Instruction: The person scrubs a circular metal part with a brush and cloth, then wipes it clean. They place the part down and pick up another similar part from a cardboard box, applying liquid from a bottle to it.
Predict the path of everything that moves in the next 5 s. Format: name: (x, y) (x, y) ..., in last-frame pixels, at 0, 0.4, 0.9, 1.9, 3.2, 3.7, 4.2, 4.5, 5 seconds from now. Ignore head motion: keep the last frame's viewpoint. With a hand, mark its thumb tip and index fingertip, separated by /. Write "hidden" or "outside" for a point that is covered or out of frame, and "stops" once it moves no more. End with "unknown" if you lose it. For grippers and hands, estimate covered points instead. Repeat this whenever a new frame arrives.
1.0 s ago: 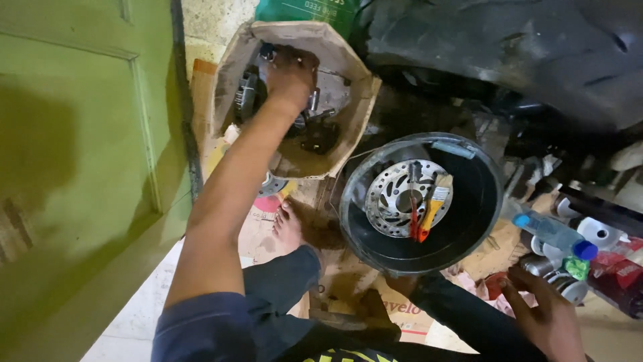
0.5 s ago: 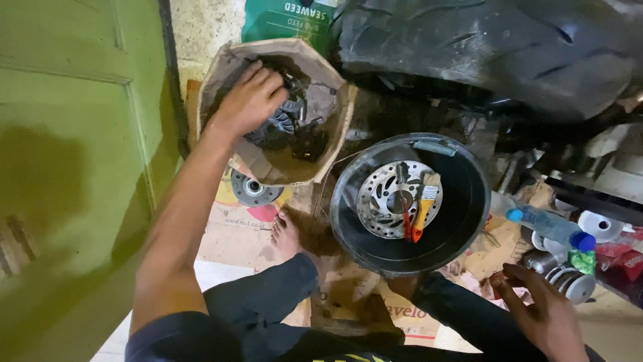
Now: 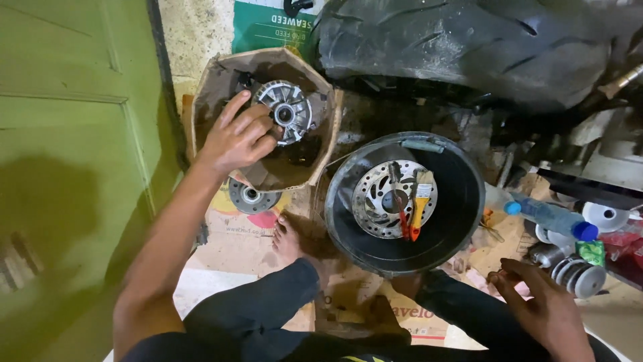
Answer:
round ribbed metal pulley: (283, 113) (299, 123) (329, 140) (337, 163) (385, 208) (394, 216) (401, 219) (420, 236) (414, 232)
cloudy plastic bottle with light blue cap: (497, 199) (497, 199) (497, 199) (497, 199) (497, 199) (479, 200) (534, 238) (609, 332) outside
left hand: (267, 137)/(262, 140) (289, 147)/(278, 151) (314, 163)/(294, 180) (320, 178)/(292, 192) (359, 195)/(397, 184) (377, 202)/(404, 191) (381, 206)/(409, 198) (399, 217)/(438, 212) (392, 215)/(428, 211)
right hand: (498, 280)/(506, 262) (472, 260)/(484, 242) (341, 175)/(353, 153) unknown

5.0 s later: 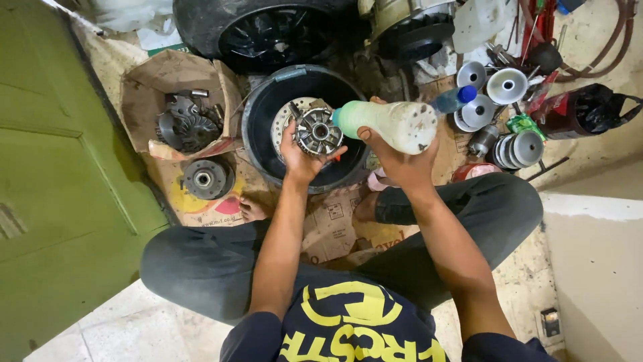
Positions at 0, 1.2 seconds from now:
cloudy plastic bottle with light blue cap: (389, 124) (390, 147)
right hand: (359, 126)/(380, 97) (366, 160)/(387, 129)

